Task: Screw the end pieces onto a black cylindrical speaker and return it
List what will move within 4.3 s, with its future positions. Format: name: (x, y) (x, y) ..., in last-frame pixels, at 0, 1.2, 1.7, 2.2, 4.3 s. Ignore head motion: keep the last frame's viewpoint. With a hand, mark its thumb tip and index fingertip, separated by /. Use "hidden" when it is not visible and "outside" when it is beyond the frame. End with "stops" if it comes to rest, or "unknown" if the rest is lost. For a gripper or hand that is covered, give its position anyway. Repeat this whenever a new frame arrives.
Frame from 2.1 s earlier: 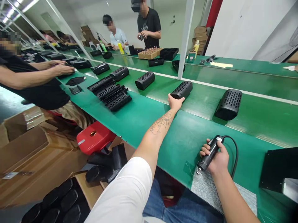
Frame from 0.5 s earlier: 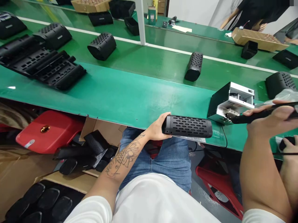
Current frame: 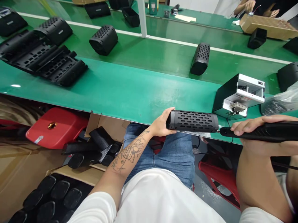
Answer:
black corded electric screwdriver: (265, 131) hidden (273, 102) (247, 124) hidden

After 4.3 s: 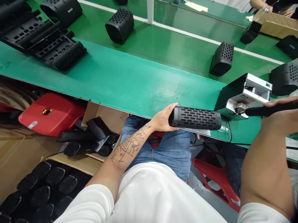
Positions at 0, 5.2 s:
left hand: (177, 129)/(179, 103) (196, 148)/(218, 150)

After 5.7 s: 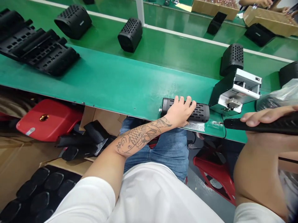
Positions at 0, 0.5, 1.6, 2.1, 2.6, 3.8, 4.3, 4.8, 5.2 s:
black corded electric screwdriver: (262, 104) (251, 114) hidden hidden (239, 111) hidden hidden (210, 107) (199, 103)
left hand: (187, 122)/(194, 102) (187, 120)/(194, 102) (194, 122)/(201, 104) (175, 126)/(173, 99) stops

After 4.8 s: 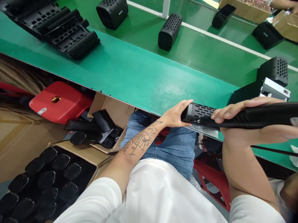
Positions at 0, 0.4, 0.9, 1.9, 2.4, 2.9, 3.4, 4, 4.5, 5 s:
black cylindrical speaker: (205, 115) (201, 114) (200, 115) (195, 92) (203, 38) (200, 49) stops
black corded electric screwdriver: (258, 116) (242, 109) (235, 110) (210, 93) (204, 89) (196, 94) (193, 95) (192, 93) (192, 91) (191, 91)
left hand: (191, 127)/(193, 100) (192, 127)/(194, 100) (193, 127)/(194, 100) (183, 103)/(174, 81) (204, 41)/(190, 46) unknown
right hand: outside/(239, 106) (261, 106)/(220, 108) (238, 112)/(214, 110) unknown

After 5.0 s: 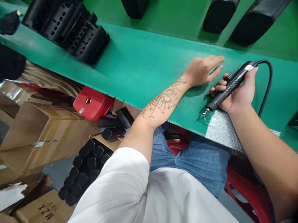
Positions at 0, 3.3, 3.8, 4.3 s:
left hand: (217, 62)/(215, 65) (221, 80)/(220, 86) unknown

